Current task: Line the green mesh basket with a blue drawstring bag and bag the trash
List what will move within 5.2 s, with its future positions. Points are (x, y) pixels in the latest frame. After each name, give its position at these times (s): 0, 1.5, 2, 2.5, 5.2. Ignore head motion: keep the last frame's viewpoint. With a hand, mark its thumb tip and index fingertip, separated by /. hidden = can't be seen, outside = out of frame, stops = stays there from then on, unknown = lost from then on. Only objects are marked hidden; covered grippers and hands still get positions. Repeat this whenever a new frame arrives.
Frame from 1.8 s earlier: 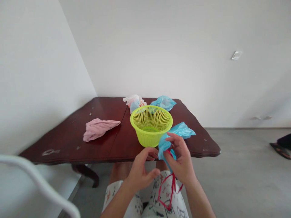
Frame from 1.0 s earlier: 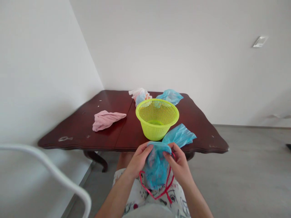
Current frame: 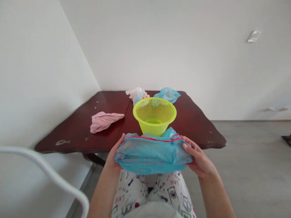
blue bag with red drawstring: (152, 154) (148, 151) (147, 138) (155, 4) hidden
left hand: (126, 134)/(131, 141) (90, 187)/(103, 175) (100, 70)/(106, 78) outside (133, 99)/(132, 84)
right hand: (183, 144)/(179, 143) (201, 119)/(200, 117) (195, 77)/(193, 77) outside unknown

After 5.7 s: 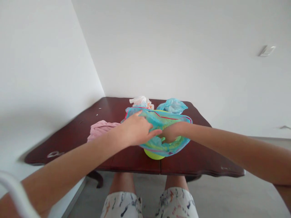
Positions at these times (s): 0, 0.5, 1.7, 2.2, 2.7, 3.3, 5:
blue bag with red drawstring: (159, 132) (158, 126) (154, 134) (154, 133) (157, 134) (156, 133) (167, 144)
green mesh basket: (157, 138) (157, 138) (157, 138) (157, 138) (157, 138) (157, 138) (164, 142)
left hand: (160, 133)/(149, 133) (155, 112)/(156, 110) (129, 135)/(130, 138) (145, 162)/(144, 141) (155, 159)/(160, 160) (153, 163)/(156, 158) (161, 171)/(145, 156)

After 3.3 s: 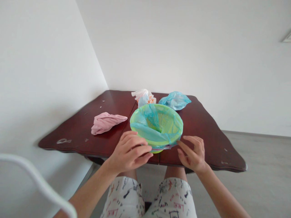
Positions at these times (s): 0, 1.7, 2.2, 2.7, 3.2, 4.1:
blue bag with red drawstring: (157, 126) (163, 136) (165, 138) (163, 135) (162, 130) (164, 133)
green mesh basket: (156, 128) (161, 134) (163, 134) (161, 133) (161, 130) (163, 129)
left hand: (150, 153)/(153, 148) (157, 161)/(144, 146) (162, 164)/(146, 148) (158, 155)/(146, 144) (151, 155)/(146, 138) (152, 108)/(147, 104)

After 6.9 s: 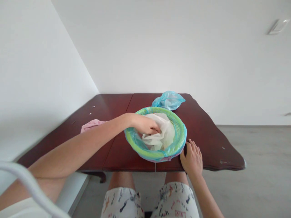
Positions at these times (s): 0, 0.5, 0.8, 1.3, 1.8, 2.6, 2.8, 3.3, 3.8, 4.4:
green mesh basket: (156, 136) (156, 136) (156, 136) (156, 136) (156, 136) (156, 136) (157, 136) (159, 135) (161, 134) (155, 130)
white plastic bag of trash: (159, 131) (157, 132) (159, 132) (157, 133) (160, 137) (151, 135) stops
left hand: (156, 134)/(158, 139) (148, 143)/(154, 131) (149, 139)/(155, 136) (159, 125)/(163, 126) (158, 152)/(162, 145) (125, 142)/(126, 138) (130, 142)/(128, 143) (131, 141)/(133, 142) (131, 146)/(134, 148) (126, 133)/(129, 134)
right hand: (183, 148)/(185, 142) (183, 149)/(185, 142) (183, 148)/(185, 142) (183, 148)/(185, 142) (183, 148)/(185, 142) (179, 157)/(183, 153) (178, 154)/(180, 150) (182, 154)/(177, 152) (182, 154)/(179, 153) (186, 146)/(183, 145)

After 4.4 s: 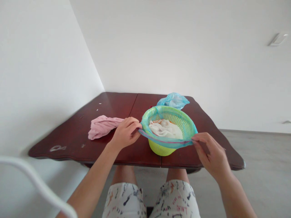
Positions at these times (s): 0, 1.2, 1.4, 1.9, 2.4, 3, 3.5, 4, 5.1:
blue bag with red drawstring: (168, 130) (165, 124) (165, 121) (165, 119) (166, 126) (162, 124) (162, 120) (163, 123) (168, 128)
left hand: (138, 128)/(141, 129) (145, 116)/(145, 107) (145, 115)/(144, 104) (146, 114)/(146, 98) unknown
right hand: (194, 142)/(192, 140) (183, 122)/(186, 117) (183, 118)/(185, 115) (179, 114)/(183, 108) (179, 110)/(176, 114) (177, 105)/(179, 108) (174, 107)/(173, 108) (173, 104)/(174, 104) (179, 113)/(183, 110)

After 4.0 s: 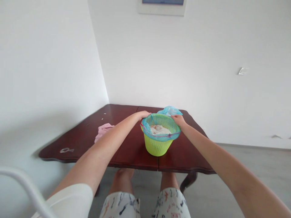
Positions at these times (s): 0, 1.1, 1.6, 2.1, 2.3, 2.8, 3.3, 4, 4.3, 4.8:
blue bag with red drawstring: (160, 129) (163, 129) (163, 127) (162, 127) (163, 127) (164, 124) (163, 124) (163, 127) (163, 126) (159, 128)
left hand: (155, 116)/(153, 117) (146, 121)/(141, 121) (146, 112)/(144, 113) (145, 116)/(137, 117) (142, 116)/(136, 118) (140, 100)/(138, 105) (171, 91)/(166, 87) (174, 98)/(167, 113) (164, 93)/(169, 102) (163, 95)/(164, 105)
right hand: (169, 114)/(170, 115) (172, 120)/(176, 118) (170, 115)/(171, 119) (183, 113)/(185, 114) (187, 115)/(193, 119) (201, 113)/(203, 119) (174, 100)/(175, 97) (172, 106)/(171, 106) (174, 107)/(175, 110) (167, 120)/(168, 121)

